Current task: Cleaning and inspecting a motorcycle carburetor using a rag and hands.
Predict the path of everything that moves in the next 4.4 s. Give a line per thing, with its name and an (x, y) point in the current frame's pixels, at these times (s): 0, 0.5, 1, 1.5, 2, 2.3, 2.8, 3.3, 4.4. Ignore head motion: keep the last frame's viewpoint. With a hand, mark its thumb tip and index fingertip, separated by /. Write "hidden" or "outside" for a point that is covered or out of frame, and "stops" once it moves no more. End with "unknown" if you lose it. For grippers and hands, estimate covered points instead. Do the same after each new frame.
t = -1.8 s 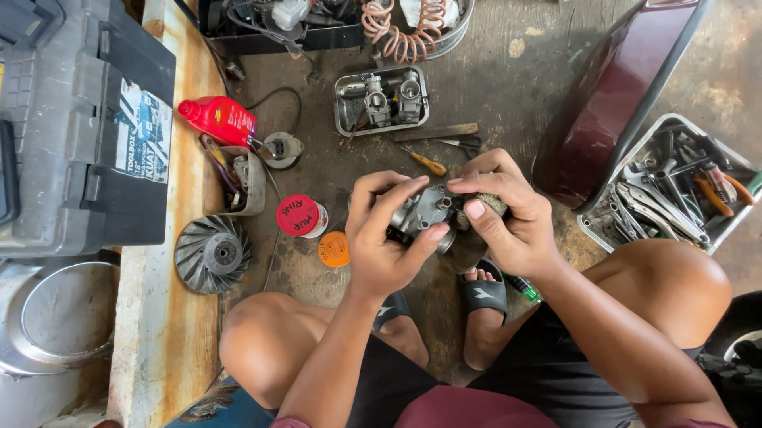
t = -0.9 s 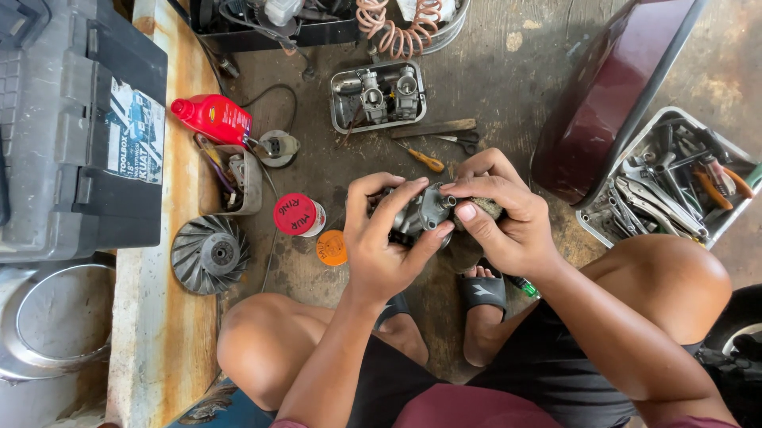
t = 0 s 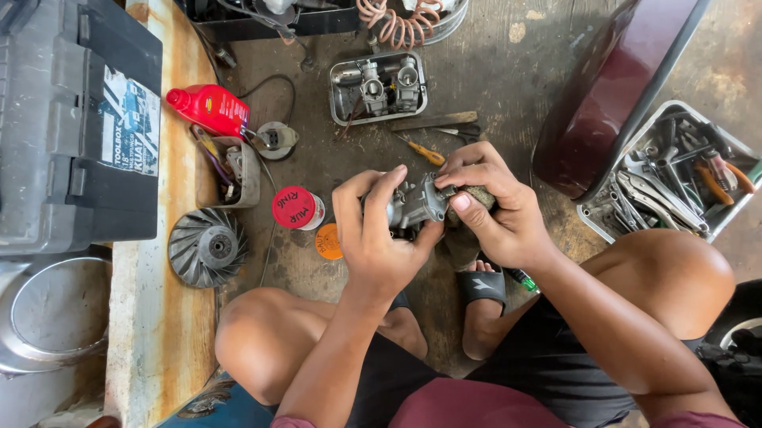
silver metal carburetor: (416, 206) (419, 208) (420, 211) (428, 210) (446, 203) (444, 208) (449, 210) (455, 209) (408, 172)
dirty olive rag: (469, 216) (476, 216) (478, 218) (487, 217) (484, 217) (483, 221) (495, 198) (505, 188) (448, 230)
left hand: (434, 197)/(404, 169) (438, 211)/(399, 197) (439, 223)/(404, 209) (457, 215)/(406, 187) (471, 231)/(434, 174) (469, 231)/(435, 185) (480, 243)/(433, 181) (480, 246)/(439, 184) (446, 200)/(399, 183)
right hand: (456, 196)/(439, 182) (460, 209)/(444, 193) (459, 213)/(448, 196) (469, 202)/(464, 197) (492, 161)/(477, 167) (488, 165)/(473, 169) (500, 165)/(480, 168) (501, 154)/(485, 162) (467, 174)/(460, 172)

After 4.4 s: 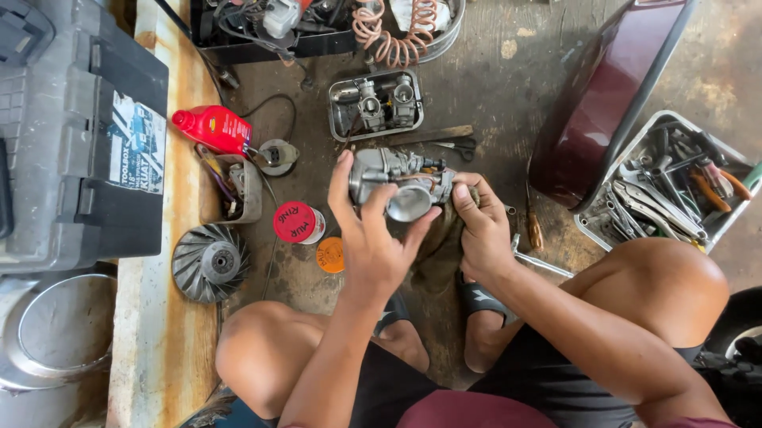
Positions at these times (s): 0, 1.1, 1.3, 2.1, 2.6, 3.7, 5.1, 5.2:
silver metal carburetor: (401, 182) (387, 176) (399, 172) (440, 208) (428, 200) (423, 191) (407, 217) (406, 215)
dirty olive rag: (442, 238) (437, 227) (438, 215) (487, 203) (499, 201) (465, 223) (468, 240) (466, 239)
left hand: (437, 208)/(392, 192) (416, 195)/(396, 184) (411, 201)/(396, 193) (391, 192)/(422, 183) (391, 201)/(413, 175) (438, 233)/(388, 203) (429, 217)/(387, 217) (428, 217)/(384, 217)
right hand: (459, 183)/(453, 181) (449, 186)/(443, 182) (449, 172)/(444, 169) (484, 158)/(469, 160) (515, 156)/(520, 147) (449, 201)/(468, 199) (445, 234)/(450, 228) (447, 236)/(444, 227)

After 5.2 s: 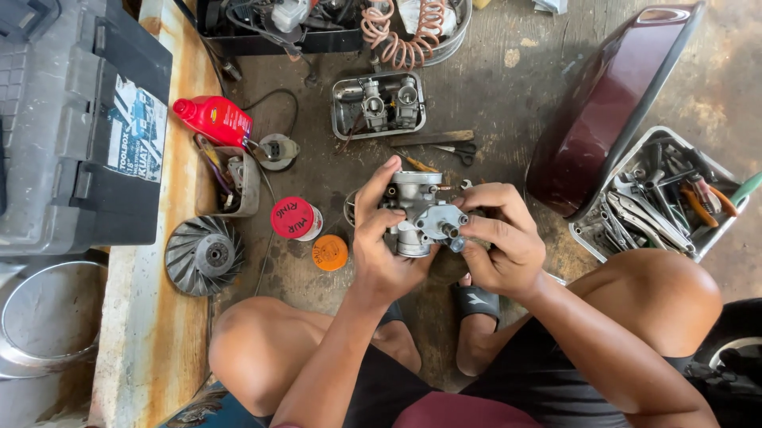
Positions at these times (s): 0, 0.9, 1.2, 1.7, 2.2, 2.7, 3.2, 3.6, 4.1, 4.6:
silver metal carburetor: (420, 214) (403, 210) (406, 215) (411, 214) (397, 204) (395, 203) (391, 197) (395, 187) (409, 196) (403, 196)
dirty olive rag: (480, 240) (475, 206) (479, 219) (466, 253) (443, 262) (443, 252) (422, 247) (433, 238) (452, 236) (442, 237)
left hand: (443, 216)/(400, 215) (415, 202)/(388, 211) (420, 207)/(381, 225) (431, 209)/(385, 220) (408, 198)/(382, 218) (417, 200)/(383, 218) (401, 191)/(384, 213) (411, 232)/(379, 204) (437, 197)/(380, 170) (434, 196)/(376, 175)
right hand: (460, 237)/(457, 228) (471, 207)/(451, 210) (486, 209)/(483, 198) (469, 228)/(461, 210) (433, 231)/(430, 218) (428, 224)/(445, 225) (425, 225)/(416, 207) (408, 232)/(425, 199) (440, 206)/(458, 195) (431, 202)/(431, 192)

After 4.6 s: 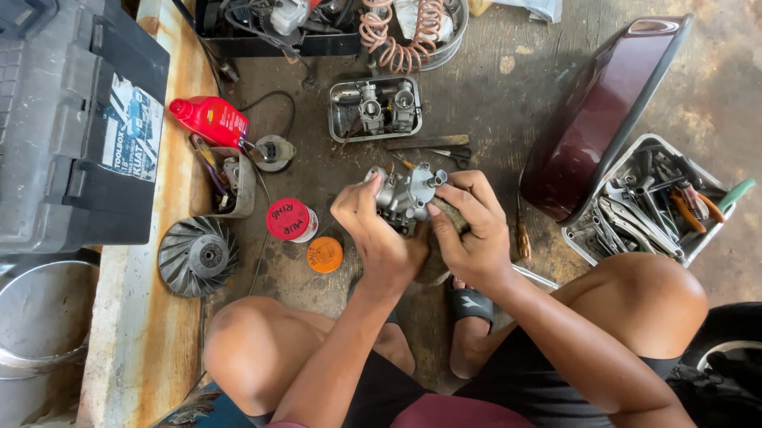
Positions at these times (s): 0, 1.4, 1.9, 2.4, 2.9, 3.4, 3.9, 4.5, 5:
dirty olive rag: (442, 238) (453, 223) (454, 260) (456, 249) (454, 241) (458, 217) (462, 208) (452, 248) (473, 237)
left hand: (435, 196)/(379, 174) (438, 203)/(376, 175) (435, 208)/(364, 173) (439, 210)/(365, 169) (429, 207)/(369, 163) (421, 199)/(373, 166) (420, 229)/(389, 162) (430, 213)/(394, 154) (449, 220)/(393, 161)
right hand: (432, 203)/(432, 192) (442, 201)/(437, 207) (479, 226)/(465, 228) (478, 214)/(475, 208) (443, 221)/(452, 210) (428, 213)/(417, 210) (432, 213)/(422, 211) (459, 213)/(434, 217) (485, 202)/(492, 194)

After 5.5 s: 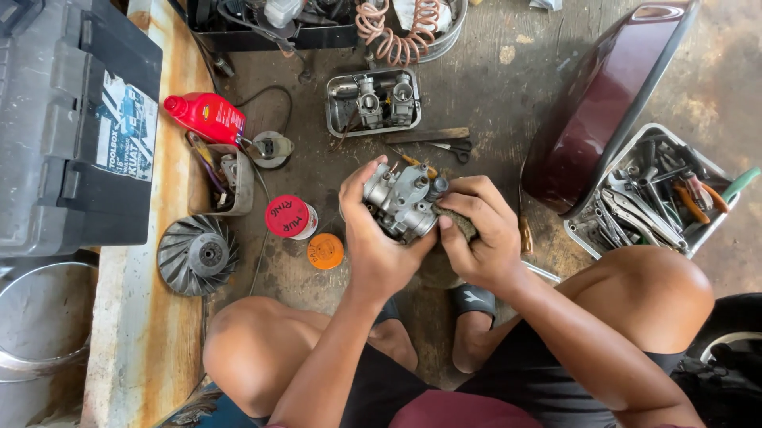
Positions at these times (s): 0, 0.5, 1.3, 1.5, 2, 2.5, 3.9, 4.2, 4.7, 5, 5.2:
silver metal carburetor: (402, 202) (401, 201) (400, 198) (406, 200) (410, 209) (413, 205) stops
dirty olive rag: (450, 238) (445, 224) (474, 223) (477, 227) (467, 238) (464, 233) (450, 257) (456, 252) (448, 258) (455, 244) (452, 246)
left hand: (440, 218)/(376, 166) (436, 210)/(371, 171) (440, 230)/(381, 161) (442, 234)/(383, 158) (452, 245)/(388, 162) (450, 239)/(395, 164) (449, 224)/(390, 176) (453, 218)/(394, 184) (446, 214)/(389, 183) stops
right hand: (444, 212)/(438, 203) (440, 208)/(431, 199) (523, 175)/(506, 180) (516, 178)/(505, 184) (499, 197)/(492, 199) (466, 222)/(469, 209) (448, 222)/(443, 197) (452, 220)/(460, 199) (447, 214)/(452, 191) (461, 214)/(455, 192) (460, 214)/(462, 182)

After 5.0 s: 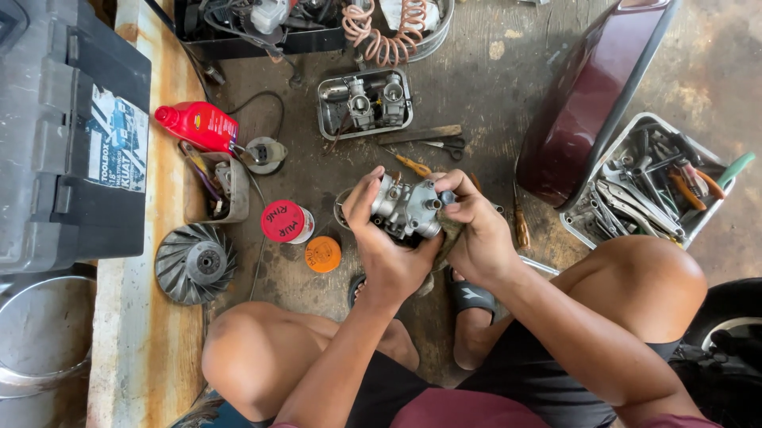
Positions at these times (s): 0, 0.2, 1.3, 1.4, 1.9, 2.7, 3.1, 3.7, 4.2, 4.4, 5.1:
dirty olive rag: (444, 241) (442, 244) (445, 253) (444, 257) (446, 250) (444, 251) (450, 245) (444, 253) (445, 248) (445, 247) (434, 249)
left hand: (433, 216)/(378, 184) (431, 216)/(375, 182) (439, 231)/(392, 173) (443, 234)/(395, 172) (446, 230)/(383, 170) (437, 224)/(388, 180) (446, 224)/(380, 174) (438, 224)/(384, 177) (434, 226)/(385, 175) (436, 228)/(387, 174) (433, 223)/(382, 165)
right hand: (448, 211)/(442, 189) (448, 211)/(448, 180) (446, 216)/(455, 209) (449, 212)/(458, 207) (454, 213)/(457, 199) (444, 217)/(451, 205) (452, 206)/(455, 196) (433, 221)/(439, 203) (438, 212)/(441, 207) (439, 214)/(442, 207) (430, 208)/(435, 198)

